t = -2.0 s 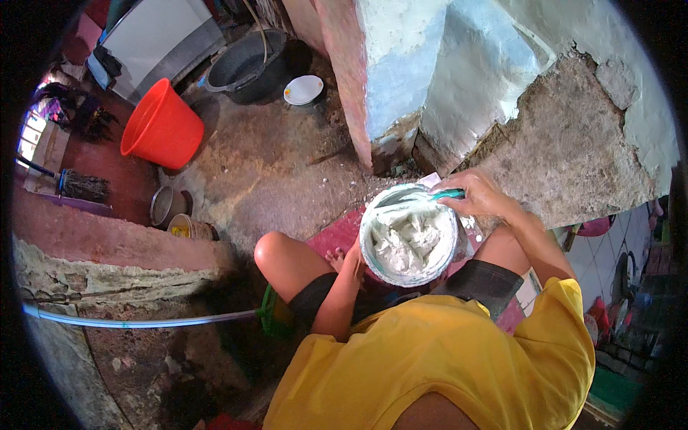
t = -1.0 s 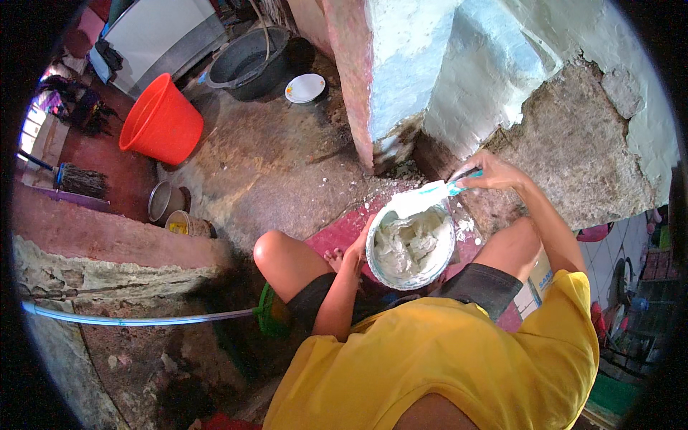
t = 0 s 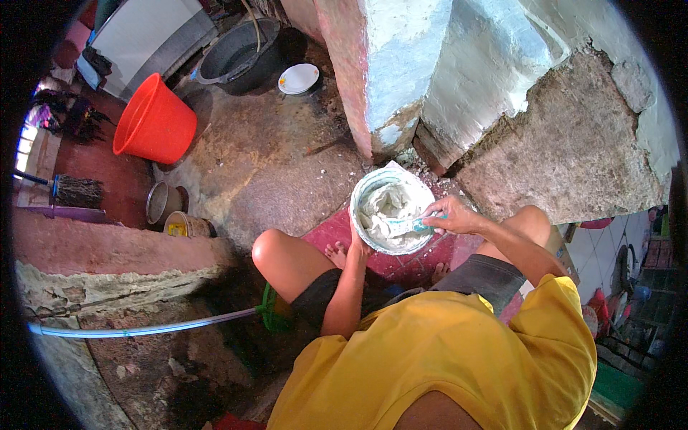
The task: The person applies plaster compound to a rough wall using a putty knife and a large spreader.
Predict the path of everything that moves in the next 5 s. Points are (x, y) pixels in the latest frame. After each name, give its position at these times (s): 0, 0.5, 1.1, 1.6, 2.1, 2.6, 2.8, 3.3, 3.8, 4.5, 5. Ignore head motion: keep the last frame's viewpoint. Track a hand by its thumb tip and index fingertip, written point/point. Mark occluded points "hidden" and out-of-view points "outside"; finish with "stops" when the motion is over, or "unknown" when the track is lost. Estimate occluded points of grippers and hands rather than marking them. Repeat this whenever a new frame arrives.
round tub of white plaster: (393, 211) (402, 219) (390, 209) (381, 220) (389, 228) (394, 236) (392, 240) (389, 241) (408, 241) stops
teal-handled putty knife: (415, 224) (416, 223) (435, 216) (424, 246) (428, 257) (431, 261) (428, 257) (416, 255) (428, 250) (427, 251) (466, 259)
large flat reddish spreader: (393, 166) (407, 174) (392, 171) (410, 187) (419, 198) (357, 207) (347, 218) (322, 231) (328, 225) (329, 186) (309, 201)
left hand: (348, 202)/(375, 196) (356, 204)/(379, 199) (358, 212)/(378, 207) (356, 221)/(372, 216) (355, 228)/(369, 223) (358, 232)/(370, 224) (355, 229)/(370, 222) (328, 242)/(332, 232) (330, 239)/(322, 230) (306, 220)/(295, 198) (290, 227)/(281, 208)
right hand: (426, 222)/(423, 220) (428, 222)/(424, 216) (436, 227)/(434, 227) (428, 238)/(428, 236) (429, 249)/(425, 239) (429, 254)/(421, 250) (426, 252)/(421, 252) (419, 251)/(418, 253) (429, 259)/(435, 247) (419, 254)/(426, 244) (525, 149)/(536, 131)

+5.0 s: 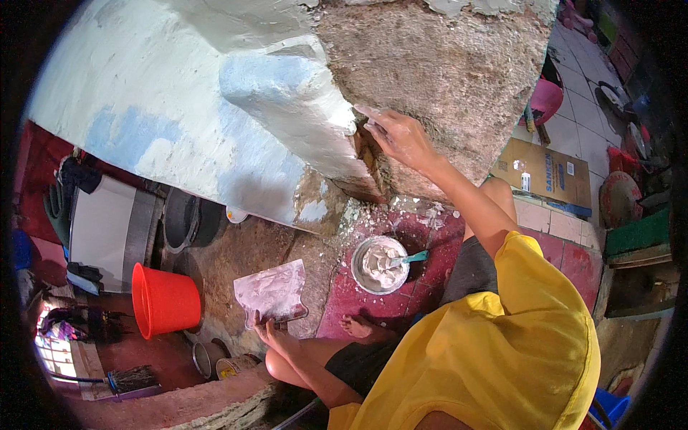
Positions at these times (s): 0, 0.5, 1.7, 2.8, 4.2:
teal-handled putty knife: (406, 259) (406, 259) (406, 259) (398, 263) (383, 269)
large flat reddish spreader: (271, 293) (272, 296) (272, 293) (289, 297) (315, 319)
small chip of old wall plaster: (355, 118) (351, 119) (388, 185) hidden hidden
left hand: (270, 321)/(256, 311) (272, 321)/(257, 312) (271, 321)/(257, 312) (271, 319)/(259, 316) (317, 312)/(327, 302)
right hand: (373, 128)/(362, 107) (365, 123)/(352, 105) (386, 198)/(384, 183) (404, 260)/(407, 250) (401, 264)/(395, 263)

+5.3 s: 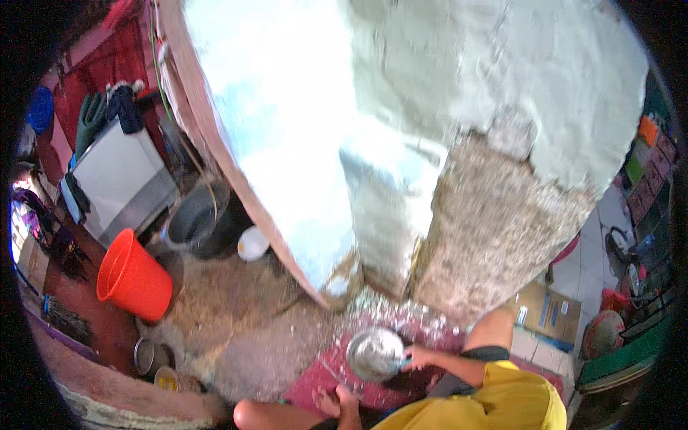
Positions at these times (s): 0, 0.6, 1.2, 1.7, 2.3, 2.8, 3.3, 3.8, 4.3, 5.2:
teal-handled putty knife: (400, 362) (410, 343) (504, 206) (490, 177) (505, 185) (512, 181) (543, 208) (503, 166) (535, 172) (447, 314)
large flat reddish spreader: (335, 378) (312, 359) (361, 341) (381, 340) (419, 304) (453, 220) (462, 216) (462, 240) (463, 237) (398, 323)
left hand: (330, 377)/(341, 371) (304, 372)/(311, 357) (339, 350)/(342, 341) (358, 351)/(359, 345) (388, 318)/(377, 310) (419, 241)/(398, 241) (431, 238)/(410, 237) (433, 262)/(414, 261) (434, 256)/(416, 256) (361, 311)/(368, 300)
right hand: (403, 368)/(403, 363) (428, 348)/(422, 334) (512, 224)/(515, 208) (504, 194)/(503, 195) (518, 199)/(522, 211) (531, 198)/(537, 208) (558, 226)/(564, 230) (515, 175)/(525, 179) (551, 189)/(559, 196) (468, 309)/(468, 321)

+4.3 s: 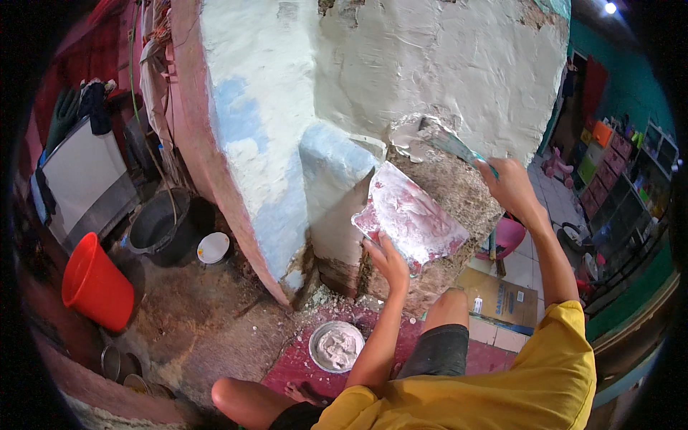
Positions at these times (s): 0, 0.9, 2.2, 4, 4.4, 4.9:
teal-handled putty knife: (464, 152) (398, 279) (361, 311) (385, 291) (351, 302) (345, 289)
large flat reddish spreader: (409, 218) (355, 296) (310, 312) (317, 302) (302, 309) (312, 308)
left hand: (383, 234)/(367, 239) (321, 285)/(326, 277) (288, 316)/(293, 309) (288, 310)/(291, 303) (272, 318)/(274, 312) (280, 313)/(279, 308)
right hand: (480, 166)/(490, 173) (418, 277)/(420, 291) (374, 307)/(380, 322) (400, 310)/(394, 299) (376, 312)/(364, 301) (373, 298)/(360, 285)

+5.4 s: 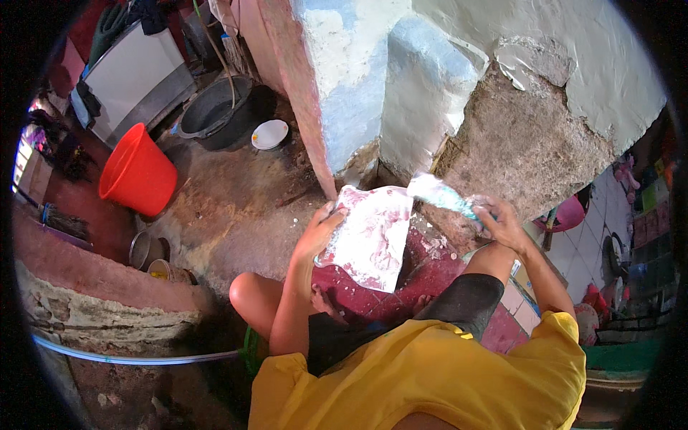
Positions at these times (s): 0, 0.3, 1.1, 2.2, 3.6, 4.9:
teal-handled putty knife: (451, 201) (434, 217) (432, 203) (433, 263) (441, 209) (398, 263)
large flat reddish spreader: (367, 235) (363, 236) (358, 234) (357, 209) (347, 238) (516, 99)
left hand: (343, 211)/(337, 205) (344, 209)/(339, 205) (337, 221)/(344, 226) (324, 202)/(324, 198) (323, 225)/(316, 219) (518, 152)/(513, 120)
right hand: (476, 215)/(470, 206) (448, 224)/(444, 221) (438, 232)/(438, 219) (429, 272)/(431, 267) (451, 222)/(439, 223) (395, 272)/(399, 263)

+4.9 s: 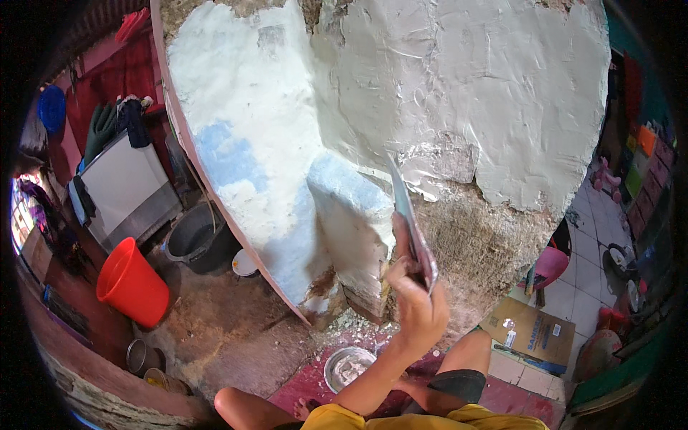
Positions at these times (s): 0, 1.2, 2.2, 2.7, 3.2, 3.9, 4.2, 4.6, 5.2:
large flat reddish spreader: (413, 224) (483, 242) (458, 166) (452, 147) (456, 129) (469, 98) (448, 150) (453, 159) (446, 171)
left hand: (427, 275)/(407, 252) (346, 344)/(340, 331) (332, 354)/(330, 340) (333, 356)/(332, 339) (333, 358)/(331, 343) (334, 360)/(332, 347) stops
right hand: (379, 378)/(383, 369) (502, 240)/(519, 217) (467, 151)/(469, 126) (451, 124)/(451, 99) (455, 107)/(450, 77) (471, 67)/(463, 33) (457, 129)/(465, 97) (456, 140)/(461, 115) (456, 153)/(465, 126)

